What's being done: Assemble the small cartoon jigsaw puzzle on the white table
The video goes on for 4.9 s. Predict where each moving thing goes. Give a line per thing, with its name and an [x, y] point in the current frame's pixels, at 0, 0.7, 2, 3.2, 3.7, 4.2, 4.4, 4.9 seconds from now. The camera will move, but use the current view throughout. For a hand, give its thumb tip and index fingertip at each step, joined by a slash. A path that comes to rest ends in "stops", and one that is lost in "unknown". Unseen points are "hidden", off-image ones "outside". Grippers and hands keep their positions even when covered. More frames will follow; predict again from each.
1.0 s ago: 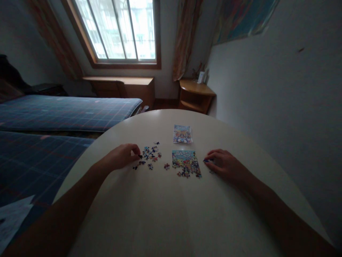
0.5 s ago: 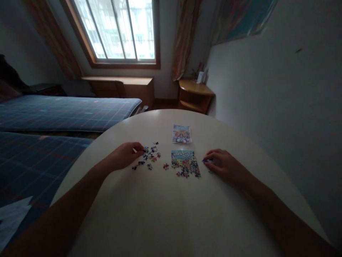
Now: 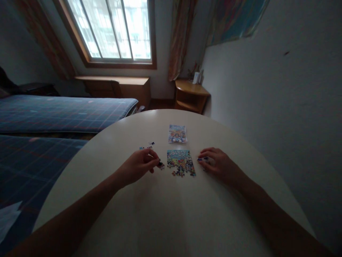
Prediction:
black jigsaw piece: [160, 164] [160, 188] [155, 182] stops
dark blue and white jigsaw piece: [152, 143] [152, 143] [152, 143] [149, 170] [141, 177] stops
left hand: [160, 161]/[157, 162] [160, 182]/[159, 185] [149, 143]/[150, 142] [147, 168]/[146, 170] [137, 172]/[137, 173] [134, 165]/[134, 164] [133, 166]/[134, 164] [132, 167]/[133, 165]
right hand: [201, 161]/[199, 159] [179, 186]/[176, 181] [189, 170]/[186, 170] [190, 170]/[188, 169] [189, 171]/[187, 171] [189, 171]/[187, 171] [189, 171]/[188, 171] [193, 169]/[190, 168]

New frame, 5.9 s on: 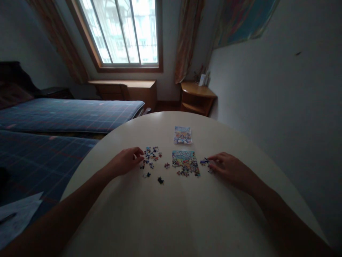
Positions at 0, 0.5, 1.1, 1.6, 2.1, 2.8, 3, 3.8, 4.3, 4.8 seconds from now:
black jigsaw piece: [160, 181] [160, 181] [160, 181] [160, 181] [160, 181] [160, 181] [160, 181] [164, 184] [166, 186] [187, 190]
dark blue and white jigsaw piece: [148, 175] [148, 175] [148, 175] [148, 175] [148, 175] [148, 178] [151, 174] [179, 188] [200, 182] [218, 178]
blue patterned jigsaw piece: hidden [145, 150] [182, 177] [203, 174] [212, 167] [208, 171] stops
left hand: [144, 158]/[143, 157] [146, 152]/[145, 151] [182, 178]/[176, 182] [156, 175]/[155, 172] [147, 181]/[150, 174] [145, 178]/[145, 179] [150, 175]/[151, 174] [175, 192]/[175, 190] [159, 184]/[162, 185] [180, 190]/[180, 191]
right hand: [210, 163]/[207, 161] [210, 163]/[207, 161] [185, 186]/[184, 174] [205, 179]/[203, 176] [212, 169]/[210, 168] [210, 174]/[208, 171] [208, 172]/[206, 168] [185, 189]/[180, 188] [215, 172]/[208, 171] [222, 179]/[217, 179]

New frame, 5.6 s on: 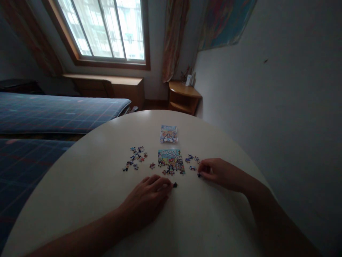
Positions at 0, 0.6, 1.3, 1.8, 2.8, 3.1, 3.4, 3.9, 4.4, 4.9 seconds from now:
pale multicolored jigsaw piece: [200, 162] [200, 162] [200, 162] [202, 161] [188, 161] [181, 169] [178, 169] [175, 177] stops
left hand: [164, 195]/[173, 190] [137, 164]/[138, 160] [142, 162]/[144, 153] [143, 161]/[145, 159] [161, 198]/[174, 178] [162, 200]/[174, 178] [162, 201]/[174, 179] [163, 200]/[174, 178] [161, 201]/[174, 181] [160, 206]/[177, 189]
right hand: [202, 175]/[200, 176] [198, 171]/[199, 172] [205, 160]/[202, 159] [205, 163]/[203, 161] [193, 167]/[188, 166] [183, 168]/[179, 169] [181, 171]/[177, 171] [181, 175]/[177, 176] [181, 179]/[178, 177] [194, 180]/[189, 174]

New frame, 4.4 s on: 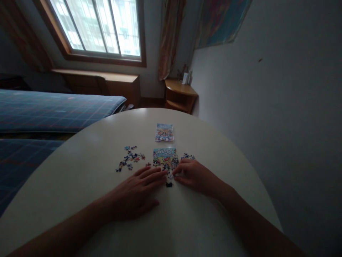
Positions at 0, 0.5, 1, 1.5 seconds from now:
black jigsaw piece: [169, 185] [170, 184] [167, 190] [168, 192]
left hand: [156, 202]/[169, 181] [155, 206]/[172, 189] [153, 208]/[170, 199] [154, 211]/[169, 202]
right hand: [177, 178]/[173, 177] [189, 179]/[185, 173] [193, 172]/[194, 171] [191, 170]/[191, 169]

